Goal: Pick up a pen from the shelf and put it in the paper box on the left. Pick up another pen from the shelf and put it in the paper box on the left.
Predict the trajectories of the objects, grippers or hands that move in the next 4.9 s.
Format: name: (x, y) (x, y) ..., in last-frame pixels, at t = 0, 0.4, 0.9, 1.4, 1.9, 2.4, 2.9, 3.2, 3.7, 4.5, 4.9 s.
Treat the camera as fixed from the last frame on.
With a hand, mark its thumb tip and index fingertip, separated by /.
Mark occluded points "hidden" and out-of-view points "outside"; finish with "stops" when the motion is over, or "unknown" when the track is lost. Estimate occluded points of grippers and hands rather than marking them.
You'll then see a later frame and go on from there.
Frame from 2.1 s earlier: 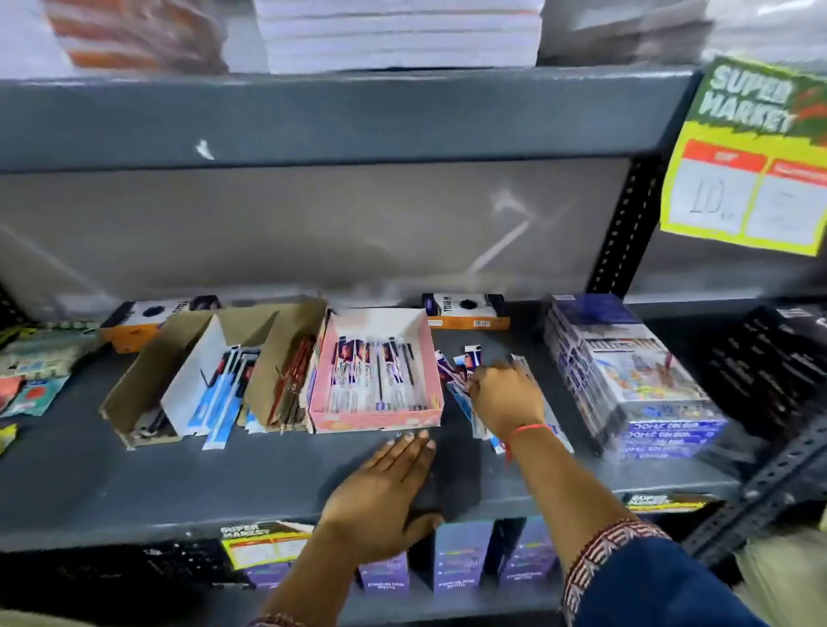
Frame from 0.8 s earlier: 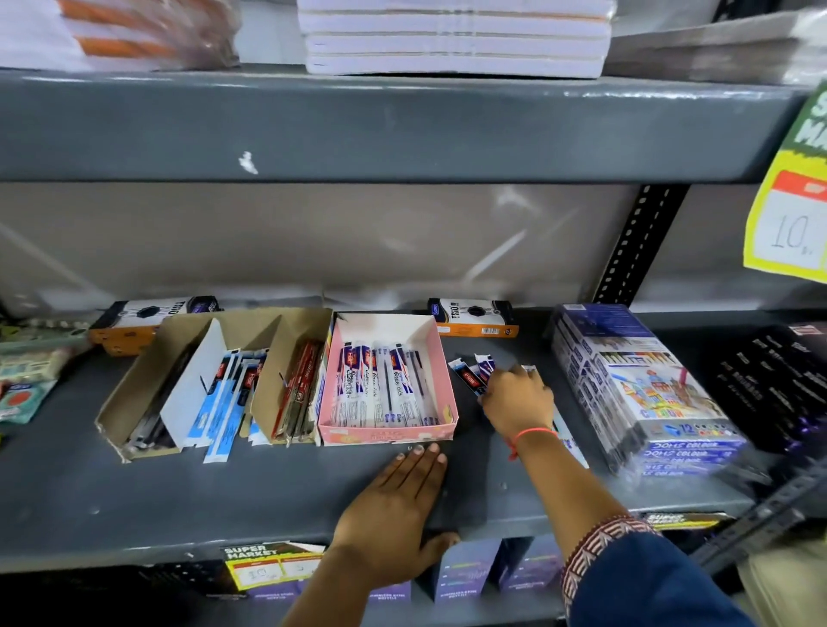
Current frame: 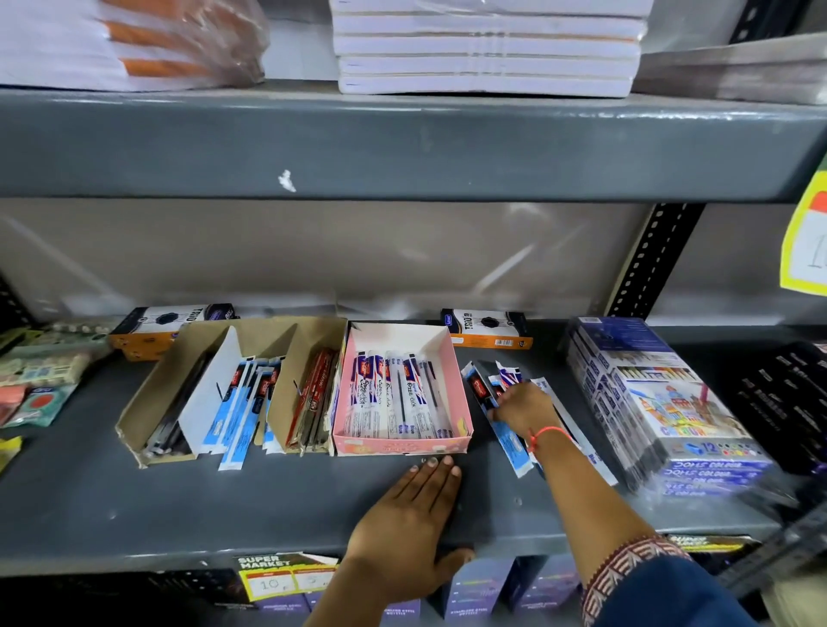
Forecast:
blue packaged pen: (498, 420) (498, 406) (488, 421) (298, 411) (223, 409) (235, 418) (244, 415) stops
blue packaged pen: hidden hidden hidden (500, 427) (500, 427) (500, 427) (500, 427) (500, 427) (502, 396) (487, 419) (469, 422)
left hand: (470, 530)/(436, 504) (476, 532)/(443, 505) (477, 529)/(436, 503) (344, 522)/(330, 520) (277, 517)/(281, 503) (268, 515)/(281, 502) (372, 514)/(361, 518) (436, 530)/(436, 451) (431, 485)/(415, 510) (441, 502)/(434, 445) (437, 502)/(429, 446)
right hand: (488, 415)/(495, 413) (491, 409)/(498, 401) (477, 421)/(483, 414) (320, 409)/(324, 398) (240, 373)/(245, 374) (248, 378)/(252, 379) (367, 349)/(363, 348) (525, 407)/(520, 404) (543, 418)/(532, 407) (492, 424)/(497, 430) (474, 406)/(477, 383)

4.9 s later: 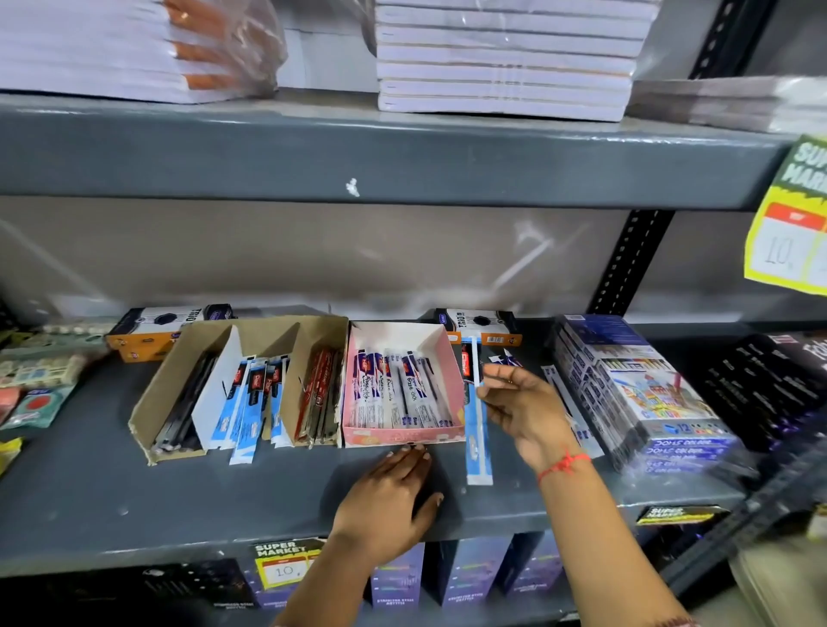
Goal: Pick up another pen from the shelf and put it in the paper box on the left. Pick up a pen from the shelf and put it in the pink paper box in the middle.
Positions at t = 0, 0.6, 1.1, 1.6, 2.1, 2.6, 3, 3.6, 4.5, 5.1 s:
blue packaged pen: (476, 408) (410, 402) (299, 386) (265, 402) (286, 411) (275, 404) (275, 404) hidden hidden hidden
white and purple packaged pen: (520, 390) (520, 390) (520, 390) (520, 390) (520, 390) (520, 390) (520, 390) (519, 395) (426, 385) (417, 386)
left hand: (444, 485)/(433, 436) (409, 486)/(405, 443) (317, 486)/(324, 450) (304, 504)/(310, 490) (305, 503)/(313, 489) (328, 499)/(325, 483) (418, 500)/(414, 495) (415, 495)/(413, 476) (416, 496)/(412, 483) (415, 503)/(414, 495)
right hand: (477, 396)/(480, 373) (415, 398)/(420, 375) (308, 374)/(312, 363) (259, 346)/(252, 359) (275, 346)/(275, 347) (416, 356)/(407, 349) (539, 392)/(533, 385) (528, 411)/(527, 417) (425, 416)/(430, 408) (439, 380)/(429, 380)

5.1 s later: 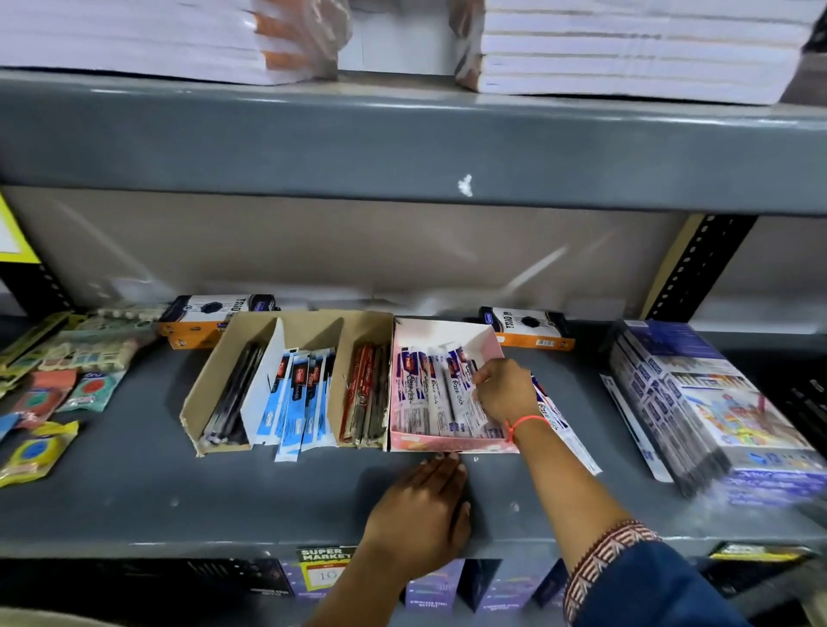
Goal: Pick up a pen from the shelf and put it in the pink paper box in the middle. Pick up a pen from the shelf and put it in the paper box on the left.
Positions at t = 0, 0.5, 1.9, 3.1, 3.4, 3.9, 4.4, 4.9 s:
white and purple packaged pen: (563, 429) (533, 385) (507, 373) (472, 392) stops
blue packaged pen with white back: (636, 427) (636, 427) (636, 427) (636, 427) (621, 397) (558, 399) (553, 407) (570, 383)
left hand: (466, 518)/(462, 506) (471, 496)/(467, 451) (516, 516)/(513, 502) (512, 515)/(508, 500) (518, 506)/(515, 484) (517, 503)/(516, 465) (511, 509)/(506, 489) (513, 512)/(512, 492)
right hand: (490, 385)/(478, 384) (553, 395)/(547, 389) (512, 396)/(512, 383) (519, 389)/(507, 387) (638, 427)/(636, 421) (587, 424)/(579, 420) (586, 432)/(582, 420) (574, 396)/(581, 401)

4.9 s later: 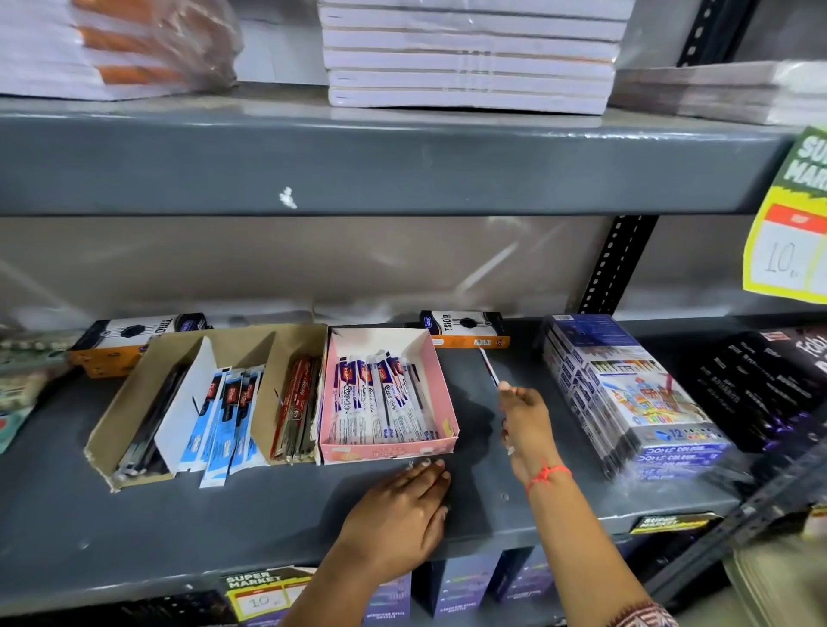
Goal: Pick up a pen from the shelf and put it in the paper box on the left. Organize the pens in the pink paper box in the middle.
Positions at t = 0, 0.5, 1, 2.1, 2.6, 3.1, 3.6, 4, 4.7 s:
blue packaged pen with white back: (496, 380) (465, 376) (426, 374) (186, 411) (190, 432) hidden hidden hidden hidden
left hand: (444, 512)/(447, 493) (447, 516)/(450, 502) (444, 514)/(447, 494) (256, 532)/(263, 508) (255, 533)/(264, 507) (249, 535)/(264, 528) (260, 543)/(267, 520) (257, 545)/(256, 538) (259, 540)/(267, 528)
right hand: (500, 392)/(504, 397) (462, 383)/(457, 385) (428, 389)/(425, 377) (209, 386)/(200, 401) (228, 403)/(233, 402) (214, 490)/(223, 433) (230, 458)/(235, 431) (223, 462)/(239, 412) (223, 405)/(216, 397)

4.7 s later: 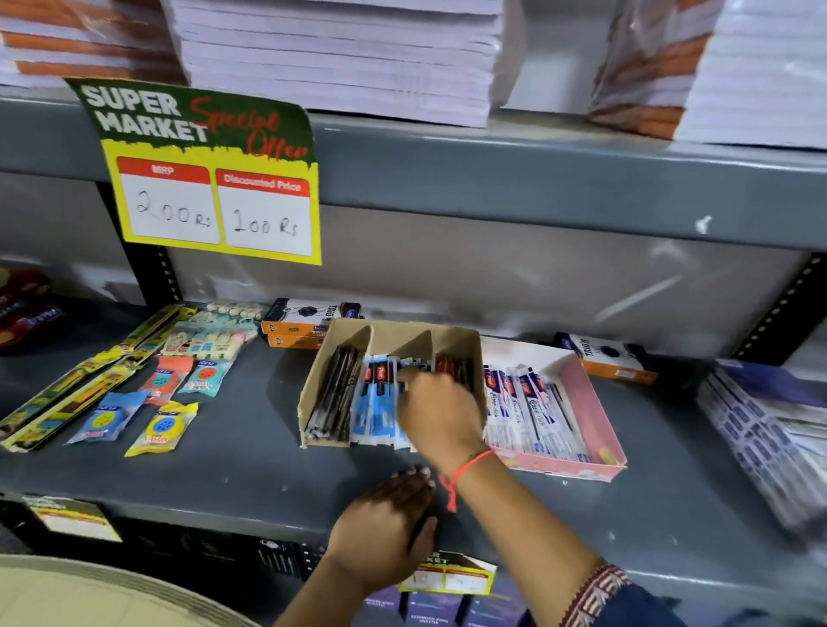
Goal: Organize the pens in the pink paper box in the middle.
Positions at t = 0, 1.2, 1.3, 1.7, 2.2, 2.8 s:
left hand: (432, 521)/(428, 512) (505, 528)/(499, 502) (506, 529)/(500, 502) stops
right hand: (419, 391)/(403, 382) (540, 422)/(533, 405) (544, 422)/(535, 405) (537, 418)/(533, 415) (566, 414)/(564, 413) (572, 418)/(562, 398)

